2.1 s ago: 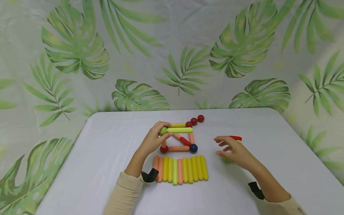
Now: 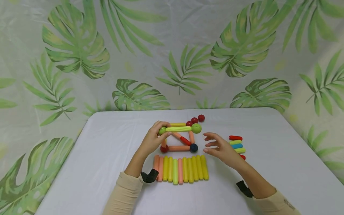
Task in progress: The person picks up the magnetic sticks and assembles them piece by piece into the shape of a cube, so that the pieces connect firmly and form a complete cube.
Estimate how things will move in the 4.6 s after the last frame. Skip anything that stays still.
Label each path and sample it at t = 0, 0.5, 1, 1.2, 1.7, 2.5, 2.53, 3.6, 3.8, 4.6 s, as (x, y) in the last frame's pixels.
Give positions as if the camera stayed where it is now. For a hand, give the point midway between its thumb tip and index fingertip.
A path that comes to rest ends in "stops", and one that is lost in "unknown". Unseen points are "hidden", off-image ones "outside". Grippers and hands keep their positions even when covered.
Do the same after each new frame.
long yellow magnetic stick: (204, 168) (205, 168) (209, 168) (204, 152) (197, 140) (195, 141) (195, 141) (196, 137) stops
long pink magnetic stick: (156, 164) (156, 164) (156, 164) (156, 164) (156, 164) (156, 164) (156, 164) (154, 165) (151, 166) (148, 148)
short red magnetic stick: (243, 157) (243, 157) (243, 157) (243, 157) (243, 157) (243, 157) (243, 157) (238, 157) (236, 159) (192, 148)
left hand: (173, 130) (173, 130) (173, 130) (173, 130) (173, 130) (169, 130) (169, 129) (159, 162) (157, 160) (149, 142)
right hand: (205, 141) (205, 162) (205, 159) (203, 148) (197, 137) (198, 131) (198, 131) (236, 159) (235, 159) (193, 149)

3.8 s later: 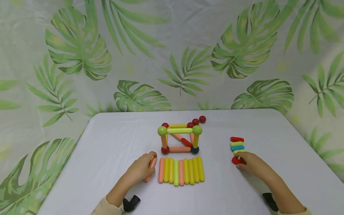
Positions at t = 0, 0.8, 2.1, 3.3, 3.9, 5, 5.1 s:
magnetic stick cube frame: (180, 139) (180, 139) (180, 139) (181, 138) (181, 138) (179, 132) (178, 132)
long pink magnetic stick: (152, 167) (148, 149) (176, 145) (178, 139) (178, 139) (173, 132) (174, 132)
short red magnetic stick: (237, 161) (193, 149) (189, 147) (187, 143) (189, 145) (182, 141) (182, 141)
long lime magnetic stick: (180, 130) (180, 130) (180, 130) (181, 129) (181, 129) (175, 124) (175, 125)
left hand: (158, 161) (150, 143) (175, 144) (173, 133) (173, 132) (167, 117) (168, 117)
right hand: (236, 161) (193, 150) (187, 148) (184, 144) (196, 126) (190, 133) (190, 133)

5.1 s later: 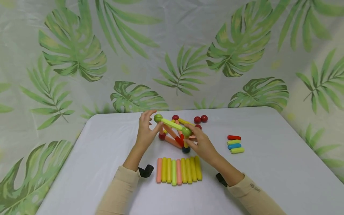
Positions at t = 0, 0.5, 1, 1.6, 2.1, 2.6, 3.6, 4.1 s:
magnetic stick cube frame: (175, 132) (178, 130) (179, 129) (183, 130) (184, 132) stops
green magnetic ball: (187, 131) (184, 134) (178, 132) (174, 128) stops
long yellow magnetic stick: (186, 142) (186, 145) (180, 142) (175, 139) (172, 139) (172, 139) (171, 140) (172, 142)
long yellow magnetic stick: (198, 168) (198, 168) (198, 168) (198, 168) (198, 168) (201, 168) (186, 128) (188, 127)
long lime magnetic stick: (172, 124) (167, 123) (163, 119) (167, 113) stops
left hand: (165, 117) (190, 134) (183, 132) (178, 126) (175, 126) (175, 126) (178, 126) (182, 127)
right hand: (187, 132) (198, 123) (198, 133) (201, 138) (200, 144) (199, 163) (188, 128) (208, 132)

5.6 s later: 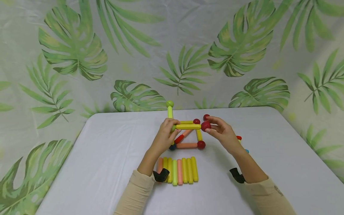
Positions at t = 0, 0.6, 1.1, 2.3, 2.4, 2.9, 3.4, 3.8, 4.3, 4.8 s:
long yellow magnetic stick: (195, 170) (195, 170) (196, 171) (203, 137) (204, 137) (204, 138) (205, 134) stops
long pink magnetic stick: (160, 165) (160, 165) (160, 165) (160, 165) (160, 165) (160, 165) (160, 165) (159, 171) (152, 162) (153, 153)
short lime magnetic stick: (244, 156) (244, 156) (244, 156) (244, 156) (244, 156) (244, 156) (244, 156) (244, 158) (227, 149) (203, 145)
left hand: (182, 127) (183, 127) (183, 127) (181, 126) (180, 126) (176, 127) (162, 146) (164, 164) (157, 153) (156, 148)
right hand: (209, 124) (198, 154) (194, 165) (205, 133) (205, 133) (208, 127) (233, 143) (240, 159) (226, 151) (201, 146)

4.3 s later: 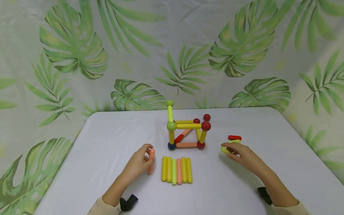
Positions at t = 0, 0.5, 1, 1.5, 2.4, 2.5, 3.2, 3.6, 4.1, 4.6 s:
magnetic stick cube frame: (186, 132) (186, 132) (186, 132) (186, 132) (186, 132) (186, 132) (185, 131) (185, 131) (186, 131) (180, 127)
green magnetic ball: (171, 126) (171, 126) (171, 126) (171, 126) (172, 126) (172, 126) (172, 127) (172, 127) (171, 126) (163, 119)
long yellow magnetic stick: (172, 137) (172, 137) (172, 137) (172, 137) (172, 136) (172, 136) (172, 140) (172, 140) (172, 139) (165, 131)
long yellow magnetic stick: (189, 126) (189, 126) (189, 126) (189, 126) (189, 126) (189, 126) (188, 125) (188, 125) (188, 126) (179, 124)
red magnetic ball: (206, 126) (206, 126) (206, 126) (206, 126) (206, 126) (206, 126) (206, 126) (206, 126) (205, 125) (194, 129)
long yellow magnetic stick: (203, 137) (203, 137) (203, 137) (203, 137) (203, 137) (203, 137) (203, 137) (203, 137) (204, 137) (194, 140)
long pink magnetic stick: (151, 161) (152, 153) (157, 151) (180, 146) (183, 139) (183, 139) (184, 135) (184, 135) (184, 135) (176, 131)
short lime magnetic stick: (226, 150) (200, 145) (194, 143) (194, 143) (196, 142) (195, 142) (195, 140) (195, 141) (196, 142) (186, 141)
left hand: (157, 153) (155, 147) (158, 148) (177, 144) (177, 133) (178, 131) (179, 128) (178, 128) (175, 126) (167, 118)
right hand: (225, 151) (201, 146) (195, 144) (194, 144) (191, 142) (191, 142) (190, 138) (189, 137) (206, 127) (196, 131)

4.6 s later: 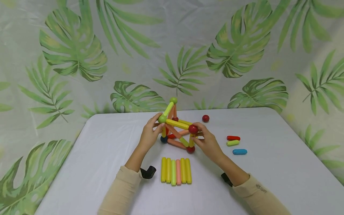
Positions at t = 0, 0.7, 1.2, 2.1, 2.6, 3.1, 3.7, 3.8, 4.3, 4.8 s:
green magnetic ball: (162, 119) (159, 116) (159, 115) (166, 104) stops
long yellow magnetic stick: (164, 131) (162, 129) (161, 127) (166, 113) stops
long pink magnetic stick: (171, 113) (172, 112) (173, 112) (183, 112) stops
short red magnetic stick: (167, 131) (165, 129) (165, 128) (172, 119) stops
long yellow magnetic stick: (177, 124) (176, 125) (168, 121) (166, 118) hidden hidden hidden hidden hidden hidden
red magnetic ball: (193, 129) (187, 131) (185, 132) (166, 127) stops
long yellow magnetic stick: (192, 140) (186, 142) (184, 145) (166, 140) (166, 140) (166, 140) (166, 140) (166, 142) hidden hidden
long yellow magnetic stick: (189, 171) (189, 171) (189, 171) (189, 171) (190, 171) (185, 143) (182, 129) stops
long lime magnetic stick: (168, 109) (169, 107) (170, 108) (180, 104) stops
left hand: (166, 118) (177, 122) (190, 132) (172, 127) (171, 127) (171, 127) (172, 127) (174, 127) (177, 128) (177, 128)
right hand: (194, 131) (200, 122) (201, 132) (196, 145) (187, 165) (186, 144) (183, 128) (183, 128) (194, 118) (205, 114)

